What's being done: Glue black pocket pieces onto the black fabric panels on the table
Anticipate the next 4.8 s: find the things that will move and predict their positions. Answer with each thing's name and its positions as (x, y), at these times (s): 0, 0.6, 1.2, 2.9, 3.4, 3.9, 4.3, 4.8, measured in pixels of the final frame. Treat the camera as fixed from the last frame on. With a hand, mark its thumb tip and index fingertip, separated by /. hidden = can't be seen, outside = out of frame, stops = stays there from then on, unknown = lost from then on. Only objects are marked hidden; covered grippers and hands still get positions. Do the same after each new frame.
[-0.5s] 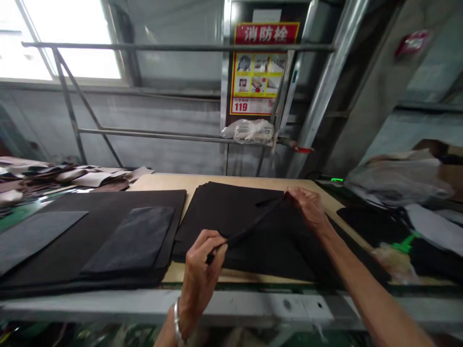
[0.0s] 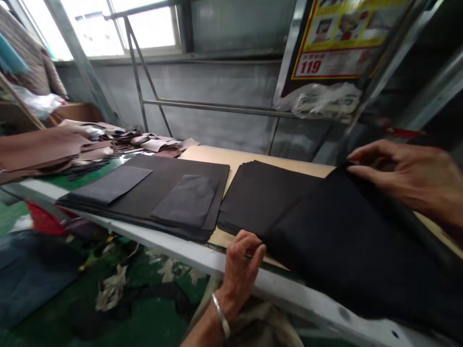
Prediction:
black fabric pocket piece: (351, 249) (273, 223) (266, 219) (269, 217) (270, 214) (266, 217) stops
left hand: (265, 245)/(265, 253) (237, 240)/(239, 227) (243, 245)/(241, 226) (241, 243)/(241, 224) (246, 213)/(250, 211) (256, 186)/(256, 186) (260, 189)/(262, 185) (261, 186)/(267, 185)
right hand: (348, 166)/(353, 160) (270, 173)/(269, 170) (261, 175)/(260, 172) (254, 179)/(253, 177) unknown

